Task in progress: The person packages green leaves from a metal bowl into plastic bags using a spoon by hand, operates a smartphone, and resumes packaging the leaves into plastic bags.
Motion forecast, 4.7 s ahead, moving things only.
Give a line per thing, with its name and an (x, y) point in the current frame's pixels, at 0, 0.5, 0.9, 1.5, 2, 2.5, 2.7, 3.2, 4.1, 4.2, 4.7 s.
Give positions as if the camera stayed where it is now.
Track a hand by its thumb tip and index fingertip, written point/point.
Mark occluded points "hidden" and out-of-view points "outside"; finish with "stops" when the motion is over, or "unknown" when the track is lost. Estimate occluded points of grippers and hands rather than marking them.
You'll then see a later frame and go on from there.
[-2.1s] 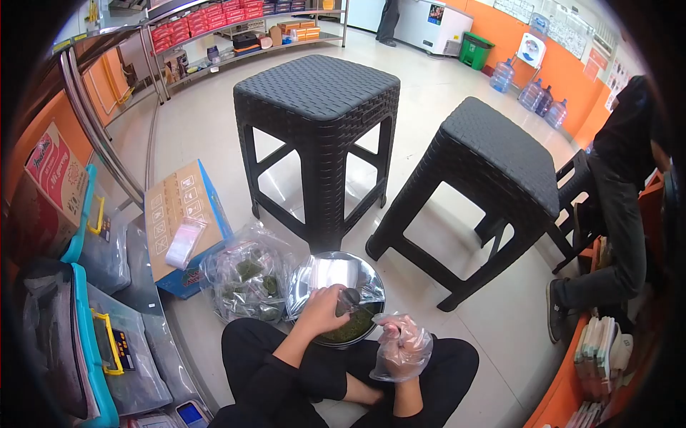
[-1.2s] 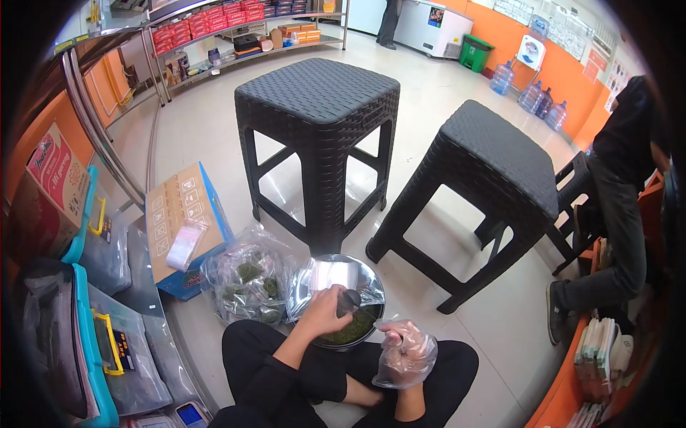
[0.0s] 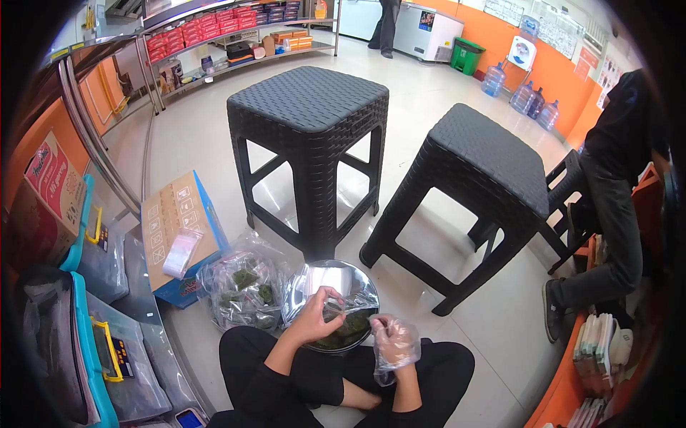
small clear zip bag: (334, 309) (344, 321) (347, 317) (356, 315) (356, 319) (349, 321) (348, 322) (357, 327) (363, 330) stops
left hand: (342, 317)/(337, 297) (344, 334)/(349, 313) (349, 328)/(348, 305) (346, 307)/(348, 304) (349, 308)/(350, 306) (352, 314)/(350, 309) (345, 313)/(343, 309) (270, 281)/(274, 283) (253, 312)/(246, 299) (275, 295)/(267, 277) (297, 272)/(293, 269)
right hand: (374, 323)/(377, 321) (357, 331)/(362, 328) (353, 328)/(363, 323) (372, 311)/(374, 308) (372, 311)/(369, 310) (364, 316)/(360, 314) (364, 316)/(361, 314) (369, 320)/(361, 311) (375, 320)/(367, 316) stops

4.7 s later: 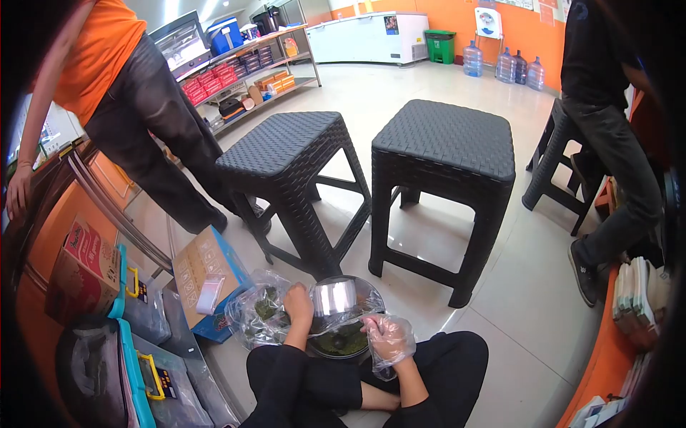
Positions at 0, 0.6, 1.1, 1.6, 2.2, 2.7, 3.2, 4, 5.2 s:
small clear zip bag: (360, 333) (354, 320) (360, 321) (358, 325) (360, 325) (352, 322) (350, 321) (354, 319) hidden
left hand: (306, 291)/(302, 290) (350, 311)/(348, 307) (358, 315)/(357, 312) (359, 319)/(359, 317) (360, 322)/(357, 326) (357, 325)/(349, 314) (358, 328)/(355, 312) (357, 323)/(356, 308) (289, 289)/(289, 273)
right hand: (369, 321)/(364, 319) (359, 318)/(362, 311) (366, 313)/(367, 309) (364, 317)/(363, 313) (362, 318)/(365, 323) (371, 318)/(374, 321) (349, 329)/(349, 320) (363, 320)/(362, 314) (363, 329)/(365, 318)

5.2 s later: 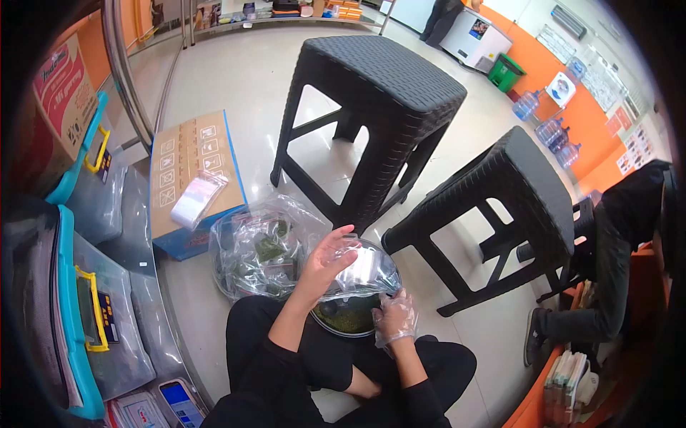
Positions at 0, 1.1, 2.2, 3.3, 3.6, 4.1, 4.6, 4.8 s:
black spoon: hidden hidden (369, 316) (407, 302) (406, 305) (406, 307) (403, 311) (401, 312)
small clear zip bag: (341, 248) (336, 245) (338, 261) (372, 287) stops
left hand: (356, 254)/(352, 229) (350, 255)/(346, 230) (345, 269)/(339, 243) (377, 302)/(375, 273) (376, 301)/(375, 264) (381, 303)/(377, 264) stops
right hand: (376, 311)/(383, 300) (366, 323)/(365, 322) (407, 315)/(395, 316) (431, 314)/(425, 314) (429, 320)/(424, 318) (425, 324)/(424, 318) (416, 331)/(415, 321) (413, 335)/(413, 323)

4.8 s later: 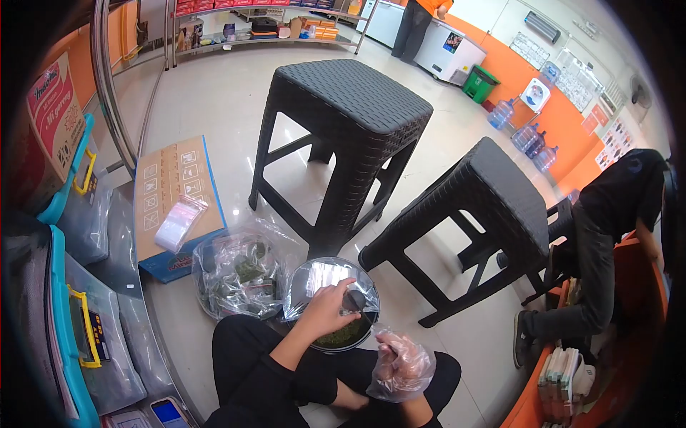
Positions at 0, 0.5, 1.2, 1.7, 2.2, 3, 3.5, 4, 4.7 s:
black spoon: (373, 323) (376, 325) (370, 340) (393, 329) hidden hidden (369, 311) stops
small clear zip bag: (352, 304) (354, 303) (352, 310) (345, 311) (336, 321) (352, 337) (348, 334) (344, 337) (344, 339)
left hand: (359, 316)/(352, 278) (367, 310)/(353, 277) (368, 319)/(351, 284) (358, 319)/(342, 284) (342, 329)/(326, 292) (286, 376)/(276, 354) outside/(162, 417) stops
right hand: (387, 344)/(384, 333) (390, 349)/(384, 338) (387, 366)/(382, 356) (425, 357)/(419, 353) (380, 330)/(393, 321) (362, 327)/(365, 327) (356, 329)/(356, 328) stops

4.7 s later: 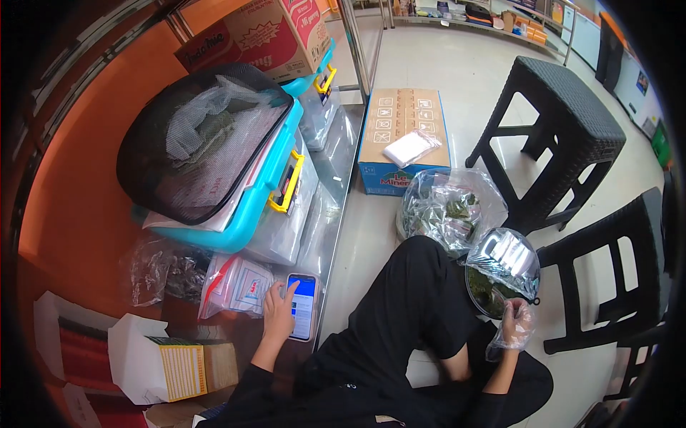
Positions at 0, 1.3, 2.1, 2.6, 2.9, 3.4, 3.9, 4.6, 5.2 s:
left hand: (286, 311)/(295, 284) (315, 302)/(295, 275) (307, 302)/(288, 290) (291, 298)/(282, 284) (289, 301)/(285, 286) (296, 339)/(282, 294) (290, 335)/(283, 297) (286, 312)/(282, 295) (296, 312)/(281, 294)
right hand: (510, 304)/(510, 304) (509, 305)/(509, 305) (509, 304)/(509, 306) (509, 304)/(509, 305) (508, 304)/(508, 306) (509, 304)/(509, 306) (512, 303)/(513, 304) (515, 301)/(516, 298) (519, 301)/(531, 293)

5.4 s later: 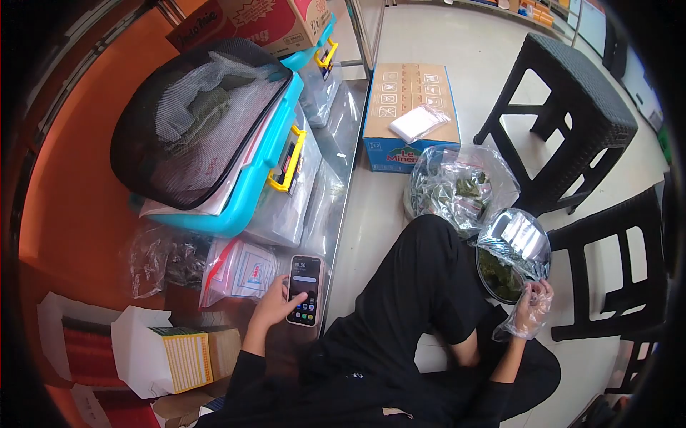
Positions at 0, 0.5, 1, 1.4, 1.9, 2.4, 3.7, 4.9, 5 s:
small clear zip bag: (521, 285) (520, 284) (521, 286) (514, 289) (521, 283) (523, 283) (468, 190) hidden hidden
left hand: (304, 298)/(286, 277) (298, 284)/(286, 276) (300, 275)/(275, 262) (486, 298)/(492, 265) (519, 266)/(519, 264) (524, 270)/(522, 267) (470, 168)/(465, 163) (302, 328)/(278, 279) (301, 327)/(277, 278)
right hand: (531, 287)/(538, 280) (531, 287)/(531, 285) (532, 288)/(534, 286) (524, 289)/(524, 291) (534, 284)/(536, 283) (536, 284)/(533, 285) (537, 281)/(535, 276) (547, 283)/(540, 283) (547, 283)/(542, 283)

